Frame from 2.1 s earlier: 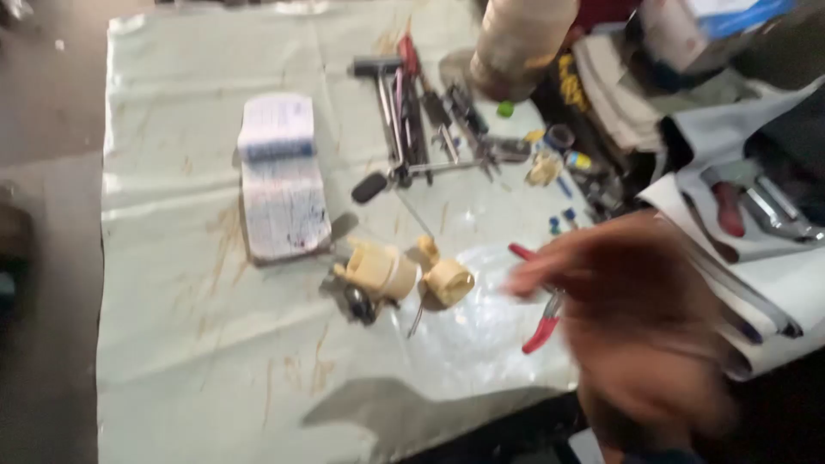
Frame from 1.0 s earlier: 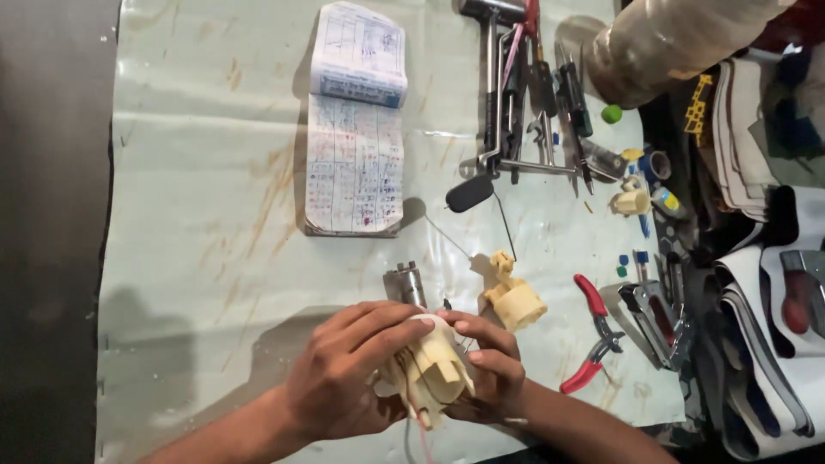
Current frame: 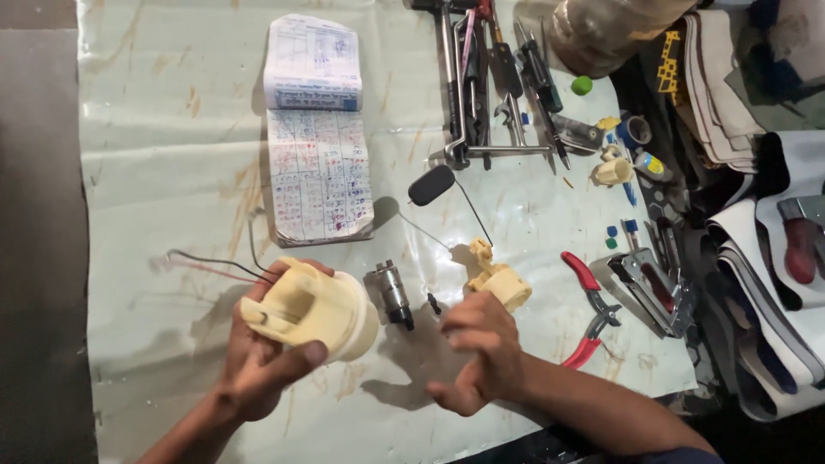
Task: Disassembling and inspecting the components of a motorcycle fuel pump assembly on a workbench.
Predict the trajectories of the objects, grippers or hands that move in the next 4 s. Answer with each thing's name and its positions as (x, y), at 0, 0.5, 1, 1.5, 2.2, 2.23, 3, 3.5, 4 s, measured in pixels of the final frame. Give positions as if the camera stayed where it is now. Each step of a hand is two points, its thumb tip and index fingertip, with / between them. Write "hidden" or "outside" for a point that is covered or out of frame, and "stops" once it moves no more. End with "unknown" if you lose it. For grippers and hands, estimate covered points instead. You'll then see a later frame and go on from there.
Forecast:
large cream pump housing with wires: (313, 313) (370, 357) (347, 359) (347, 348) (356, 368) (357, 370) (373, 373) (379, 382) (379, 389)
cylindrical metal pump motor: (393, 295) (398, 304) (433, 315) (460, 332) (435, 360) (434, 361) (457, 395) (416, 412) (414, 413)
left hand: (323, 352)/(324, 277) (371, 383)/(363, 305) (347, 396)/(368, 319) (352, 379)/(365, 311) (379, 340)/(388, 346) (377, 335)/(390, 348) (388, 328)/(393, 342) (400, 347)/(394, 366) (403, 358)/(401, 363)
right hand: (424, 371)/(459, 346) (384, 350)/(402, 280) (447, 313)/(432, 299) (484, 316)/(452, 311) (463, 353)/(433, 339) (463, 353)/(434, 340) (483, 401)/(467, 355) (436, 423)/(422, 397) (410, 424)/(405, 405)

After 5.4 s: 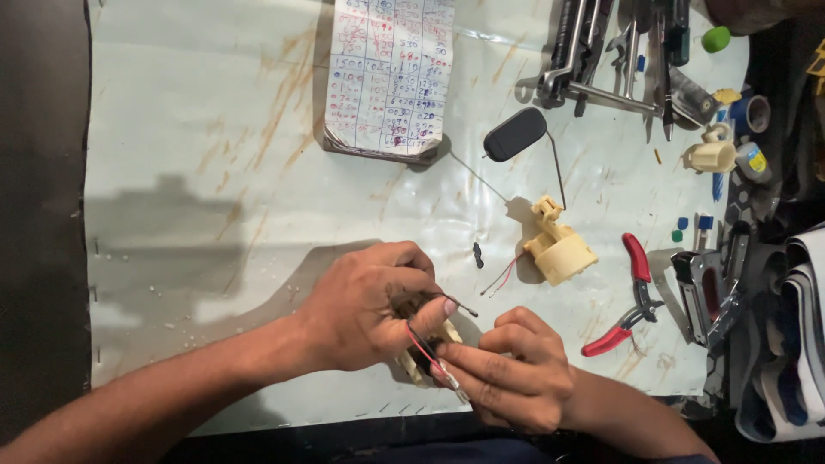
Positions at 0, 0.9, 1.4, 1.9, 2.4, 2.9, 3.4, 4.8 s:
large cream pump housing with wires: (420, 345) (413, 316) (390, 294) (336, 244) (333, 261) (304, 300) stops
cylindrical metal pump motor: (432, 357) (610, 381) (587, 277) (506, 322) (491, 325) (491, 325) (491, 325) (472, 303)
cream plastic motor holder: (710, 157) (710, 157) (710, 157) (710, 157) (657, 147) (661, 220) (480, 264) (501, 275)
left hand: (445, 308)/(437, 303) (429, 294)/(425, 288) (391, 238)/(419, 246) (348, 217)/(343, 204) (368, 282)/(360, 231) (343, 408)/(426, 291) (323, 356)/(394, 303) (454, 330)/(472, 281)
right hand: (459, 370)/(442, 355) (625, 392)/(618, 366) (619, 244)/(602, 235) (473, 331)/(474, 294) (670, 155)/(707, 129) (693, 225)/(732, 192) (576, 258)/(518, 237) (566, 334)/(566, 258)

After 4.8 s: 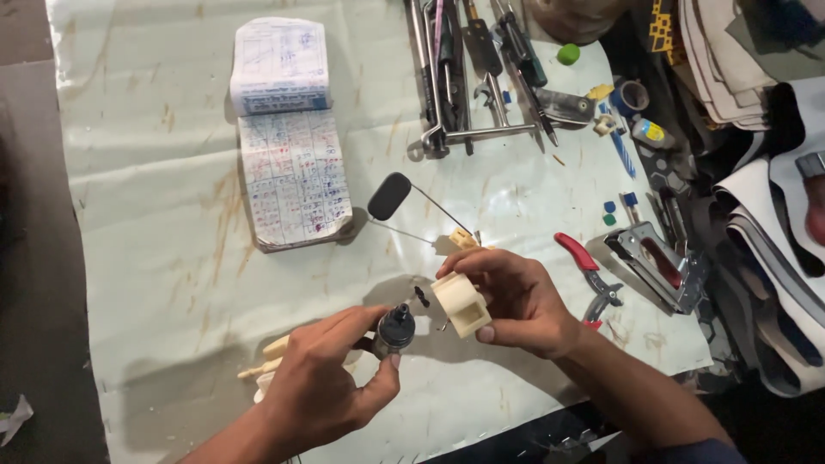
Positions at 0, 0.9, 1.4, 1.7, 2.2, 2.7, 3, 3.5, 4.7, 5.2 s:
cylindrical metal pump motor: (393, 331) (384, 327) (400, 336) (412, 336) (421, 366) (418, 362) (418, 370) (411, 360) (376, 327) (388, 326)
cream plastic motor holder: (460, 304) (438, 345) (437, 345) (444, 341) (434, 388) (432, 398) (438, 406) (435, 382) (386, 340) (424, 327)
left hand: (393, 359)/(394, 314) (374, 318)/(377, 300) (381, 326)/(390, 312) (380, 334)/(394, 312) (397, 344)/(423, 341) (397, 354)/(422, 340) (388, 354)/(412, 340) (391, 372)/(395, 336) (361, 317)/(376, 300) (366, 319)/(403, 286)
right hand: (485, 333)/(460, 272) (436, 388)/(459, 317) (433, 393)/(455, 317) (440, 388)/(460, 311) (432, 433)/(452, 353) (438, 436)/(458, 366) (447, 429)/(462, 376) (439, 416)/(462, 346) (556, 284)/(576, 249) (615, 125)/(621, 96)

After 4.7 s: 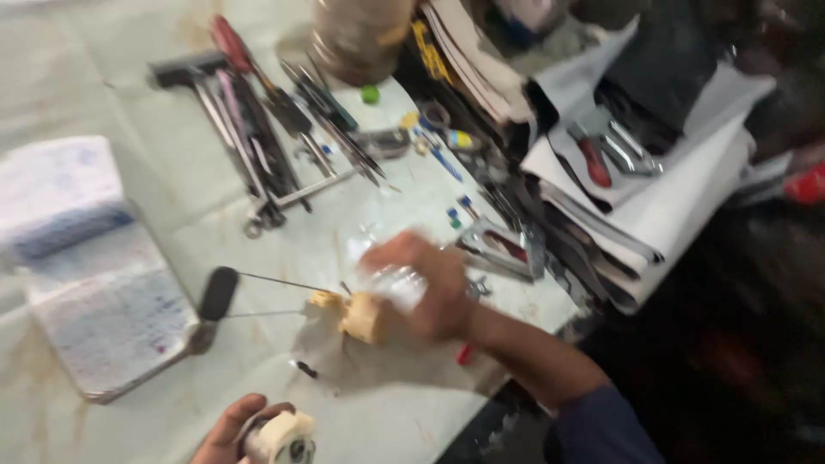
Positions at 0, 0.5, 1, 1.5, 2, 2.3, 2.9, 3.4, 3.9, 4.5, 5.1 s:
cylindrical metal pump motor: (264, 436) (235, 440) (230, 444) (225, 448) (229, 449) (232, 449) (242, 448) (244, 447) (243, 438) (193, 451) outside
cream plastic motor holder: (286, 441) (262, 444) (256, 440) (256, 443) (259, 446) (267, 442) (276, 442) (273, 438) (272, 419) (307, 405) (301, 458)
small cream plastic fitting: (423, 144) (384, 152) (384, 180) (265, 429) (263, 419) (244, 437) (249, 409) (265, 424) (264, 446) (297, 440) outside
left hand: (243, 434)/(256, 405) (198, 453)/(239, 392) outside/(237, 405) outside/(241, 409) outside/(247, 410) outside/(253, 410) outside/(261, 410) outside/(251, 416) (260, 463)/(247, 426) outside/(149, 462) outside/(243, 460)
right hand: (369, 320)/(368, 285) (391, 160)/(385, 136) (389, 196)/(384, 169) (326, 423)/(298, 396) (321, 384)/(297, 392) (310, 421)/(287, 410) (305, 414)/(281, 401) (314, 422)/(308, 370) (309, 428)/(312, 406) (326, 446)/(322, 426) (355, 451)/(348, 437)

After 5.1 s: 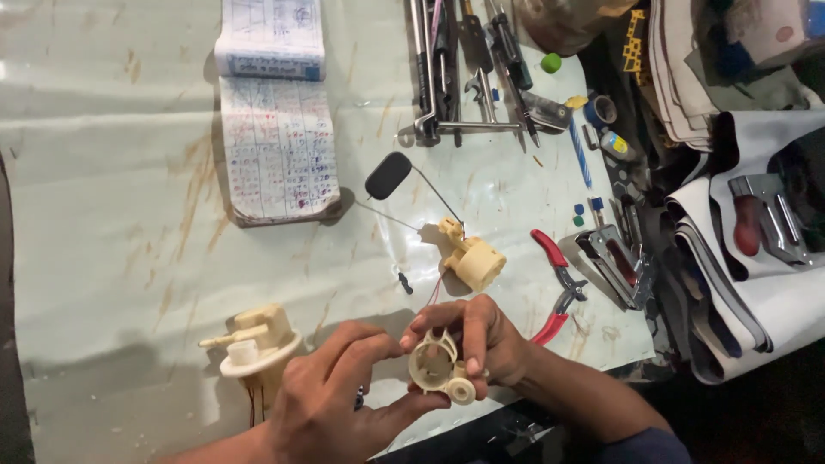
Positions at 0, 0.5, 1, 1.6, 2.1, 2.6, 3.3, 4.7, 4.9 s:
cylindrical metal pump motor: (358, 393) (354, 381) (349, 370) hidden hidden hidden hidden (337, 366) (343, 367)
cream plastic motor holder: (434, 362) (408, 343) (395, 335) (402, 346) (409, 344) (409, 343) (402, 343) (384, 329) (389, 333)
small cream plastic fitting: (460, 387) (444, 350) (442, 317) (419, 355) hidden hidden hidden (444, 339) (423, 356)
left hand: (442, 404)/(398, 337) (418, 373)/(400, 337) (415, 369)/(390, 308) (411, 367)/(393, 319) (409, 366)/(398, 324) (410, 359)/(398, 322) (408, 360)/(398, 321) (392, 365)/(373, 298) (388, 365)/(380, 297)
right hand: (479, 384)/(476, 369) (473, 362)/(472, 344) (447, 324)/(447, 303) (426, 377)/(423, 349) (414, 367)/(414, 344) (417, 359)/(421, 337) (422, 348)/(423, 328) (452, 329)/(452, 314) (433, 337)/(431, 323)

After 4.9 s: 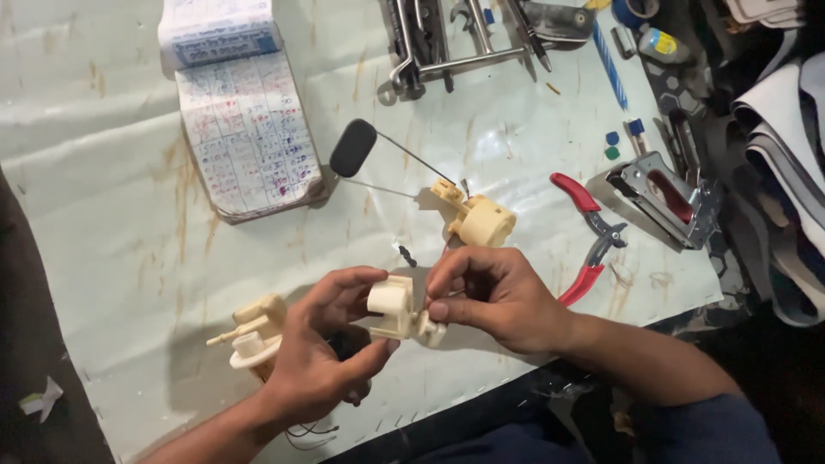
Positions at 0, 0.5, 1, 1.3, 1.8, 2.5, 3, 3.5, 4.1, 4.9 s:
cylindrical metal pump motor: (346, 345) (341, 375) (343, 376) (342, 388) (347, 395) (351, 386) (349, 363) (344, 404) (352, 362) (352, 377)
cream plastic motor holder: (392, 308) (358, 306) (367, 308) (383, 323) (393, 333) (400, 326) (409, 332) (406, 344) (412, 331) (417, 337)
small cream plastic fitting: (429, 330) (434, 329) (447, 309) (454, 317) (446, 310) (427, 308) (435, 309) (450, 326) (436, 324) (431, 307)
left hand: (392, 341)/(381, 271) (356, 330)/(347, 277) (354, 340)/(359, 279) (356, 355)/(382, 291) (369, 364)/(394, 305) (390, 360)/(399, 298) (403, 371)/(402, 307) (387, 367)/(418, 315) (405, 371)/(410, 298) (412, 376)/(397, 297)
right hand: (440, 310)/(437, 295) (440, 347)/(431, 319) (440, 340)/(420, 311) (459, 330)/(436, 301) (452, 336)/(442, 297) (437, 331)/(417, 297) (445, 327)/(431, 299) (465, 334)/(448, 311) (444, 343)/(450, 336) (442, 324)/(440, 308)

